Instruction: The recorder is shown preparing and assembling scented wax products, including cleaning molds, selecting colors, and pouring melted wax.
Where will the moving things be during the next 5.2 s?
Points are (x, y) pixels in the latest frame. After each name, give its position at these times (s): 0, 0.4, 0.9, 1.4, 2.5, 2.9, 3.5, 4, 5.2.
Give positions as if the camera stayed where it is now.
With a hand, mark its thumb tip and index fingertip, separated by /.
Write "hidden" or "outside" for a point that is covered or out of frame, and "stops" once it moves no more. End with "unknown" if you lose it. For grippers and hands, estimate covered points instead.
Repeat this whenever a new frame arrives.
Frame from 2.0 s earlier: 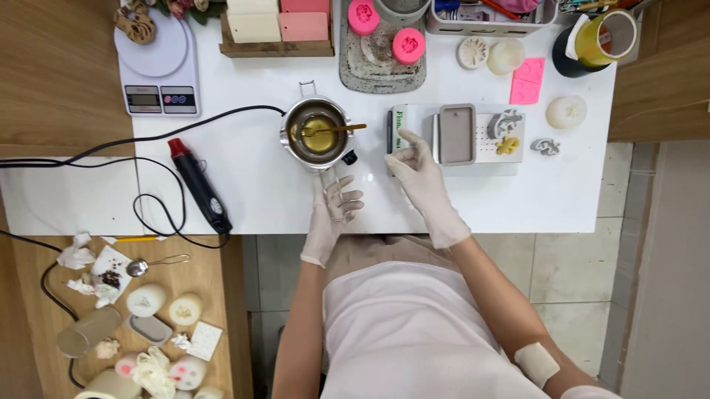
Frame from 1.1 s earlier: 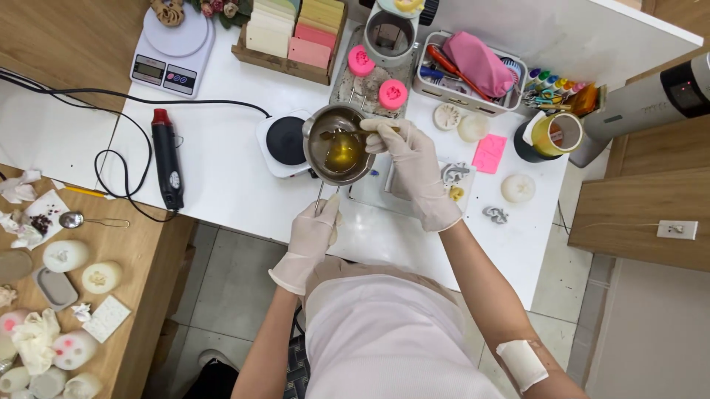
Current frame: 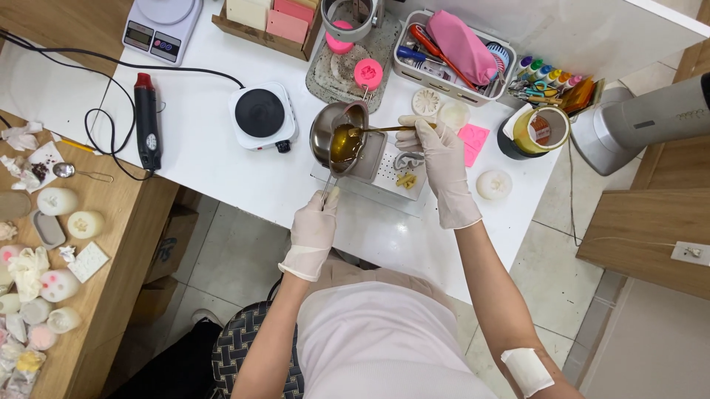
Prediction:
steel melting pot with wire handle: (338, 136) (337, 135) (340, 133) (349, 134) (352, 139) (355, 139) (357, 137) (358, 136) (354, 131)
long gold stirring spoon: (383, 129) (383, 130) (385, 122) (385, 115) (382, 121) (389, 127) (392, 127) (397, 128) (388, 109)
right hand: (422, 121)/(405, 122) (424, 123)/(406, 123) (423, 117)/(405, 119) (414, 115)/(399, 114) (412, 100)/(401, 110) (419, 102)/(406, 115) (427, 103)/(414, 113) (425, 100)/(413, 116) (421, 93)/(406, 105)

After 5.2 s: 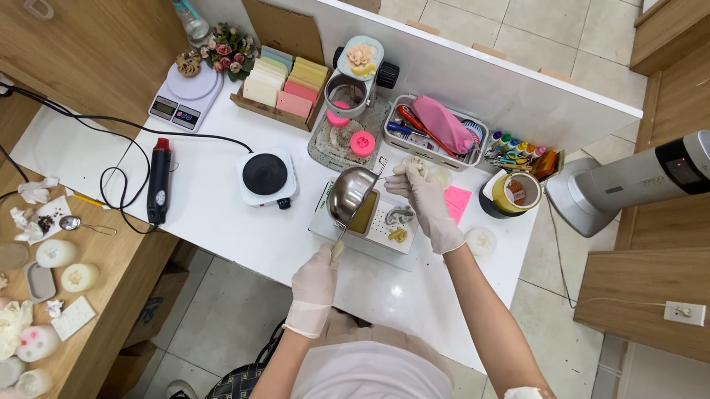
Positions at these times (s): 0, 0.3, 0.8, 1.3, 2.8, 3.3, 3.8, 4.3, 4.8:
steel melting pot with wire handle: (352, 195) (354, 195) (350, 196) (352, 194) (300, 193) (292, 188) (290, 184) (293, 189) (290, 194)
long gold stirring spoon: (382, 177) (387, 191) (384, 187) (384, 196) (266, 174) stops
left hand: (336, 253)/(330, 252) (338, 254)/(330, 256) (333, 255)/(327, 252) (338, 251)/(327, 256) (281, 236)/(305, 265) (279, 231)/(299, 258) (284, 227)/(313, 248) (285, 233)/(317, 254) (288, 233)/(318, 251)

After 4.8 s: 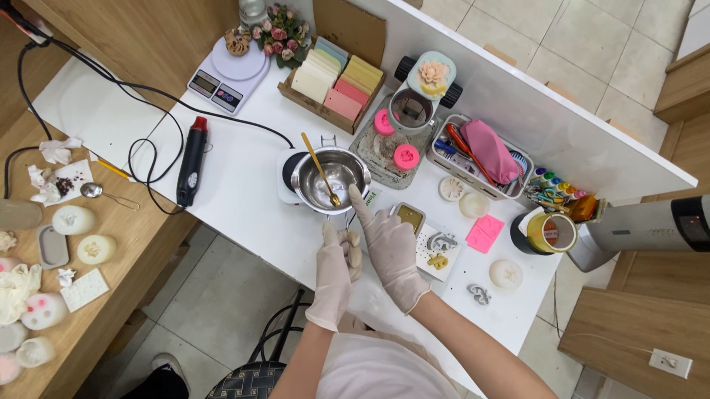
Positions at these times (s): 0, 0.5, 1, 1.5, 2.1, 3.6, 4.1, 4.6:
steel melting pot with wire handle: (331, 181) (305, 163) (304, 162) (291, 167) stops
grey curled wax scrap: (442, 242) (442, 242) (442, 242) (442, 242) (444, 235) hidden hidden (451, 313)
clump of yellow wax scraps: (438, 262) (438, 262) (438, 262) (438, 262) (438, 262) (436, 256) (452, 262) (487, 253)
left hand: (324, 221)/(354, 244) (298, 203)/(325, 220) (292, 195)/(317, 211) (267, 200)/(259, 202) outside (389, 301)/(375, 300) (383, 298)/(372, 295) (379, 306)/(366, 306)
right hand: (378, 225)/(357, 187) (404, 278)/(386, 233) (487, 271)/(513, 233) (502, 267)/(523, 236) (440, 236)/(437, 190) (418, 258)/(463, 254) (439, 265)/(457, 259) (490, 260)/(489, 245)

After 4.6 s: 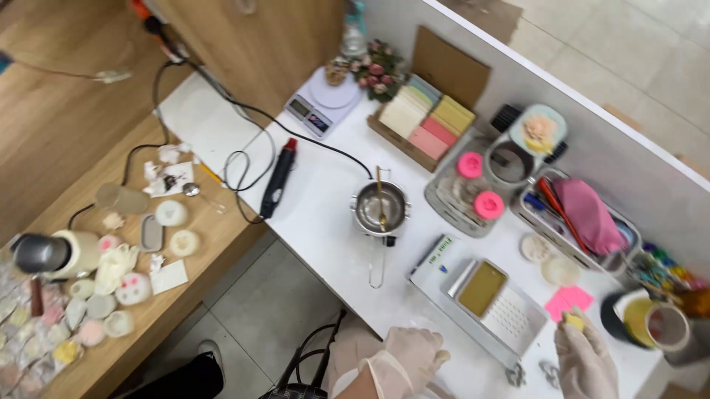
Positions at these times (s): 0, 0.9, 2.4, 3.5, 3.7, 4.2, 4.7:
clump of yellow wax scraps: (572, 321) (373, 201) stops
stack of cream wax tablets: (405, 113) (405, 113) (405, 113) (406, 125) (402, 122) (400, 125) (401, 136)
left hand: (448, 354)/(433, 349) (357, 279)/(347, 277) (382, 92)/(382, 70) (399, 137)/(410, 96) (398, 134)/(411, 94) (396, 123)/(403, 108) (426, 118)/(412, 104)
right hand: (573, 328)/(574, 311) (389, 203)/(388, 187) (415, 214)/(402, 205) (366, 224)/(359, 223) (366, 219)/(359, 219) (361, 213)/(353, 212) (361, 213)/(353, 212)

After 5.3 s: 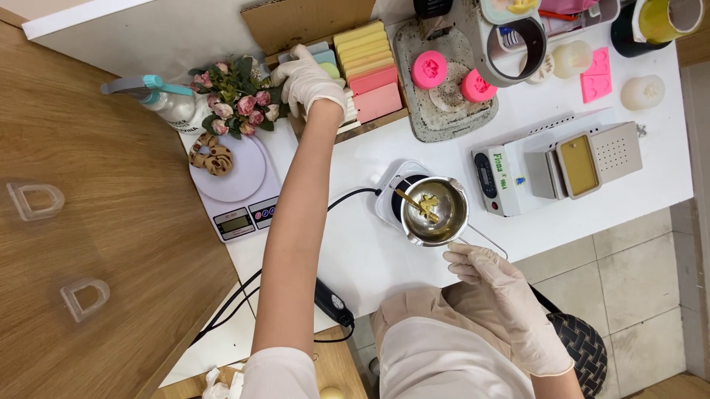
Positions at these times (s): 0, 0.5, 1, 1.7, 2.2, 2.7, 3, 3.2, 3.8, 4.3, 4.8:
green oval wax tablet: (328, 71) hidden hidden (410, 206) (464, 207) (496, 213) (508, 220) (507, 225) (503, 228) (507, 231) (514, 230)
stack of cream wax tablets: (345, 110) (343, 109) (345, 111) (333, 123) (329, 118) (330, 112) (329, 102) (324, 101) stops
left hand: (328, 81)/(284, 55) (337, 75)/(289, 53) (328, 78)/(290, 49) (438, 221)/(356, 158) (382, 147)/(348, 104) (373, 127)/(347, 81) (353, 111)/(314, 63) (352, 129)/(332, 86) (361, 97)/(336, 60) (344, 73)/(291, 44) (340, 74)/(284, 39)
right hand: (478, 252)/(455, 249) (484, 251)/(460, 247) (484, 248)/(461, 246) (489, 219)/(451, 196) (497, 182)/(454, 168) (527, 191)/(484, 178) (538, 200)/(494, 187) (538, 205)/(496, 193) (535, 209)/(493, 197) (534, 212)/(491, 202) (537, 213)/(495, 203)

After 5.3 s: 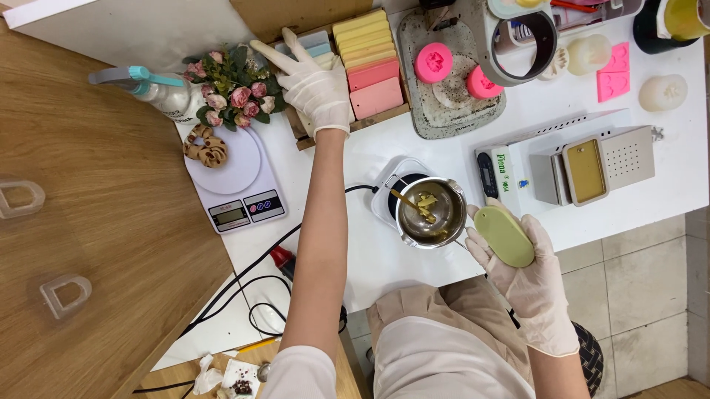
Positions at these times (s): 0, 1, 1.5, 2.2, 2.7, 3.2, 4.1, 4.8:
left hand: (337, 60)/(279, 27) (356, 89)/(296, 71) (350, 89)/(289, 73) (352, 86)/(280, 69) (349, 79)/(283, 56) (343, 67)/(274, 38) (341, 51)/(268, 35) (313, 122)/(287, 106)

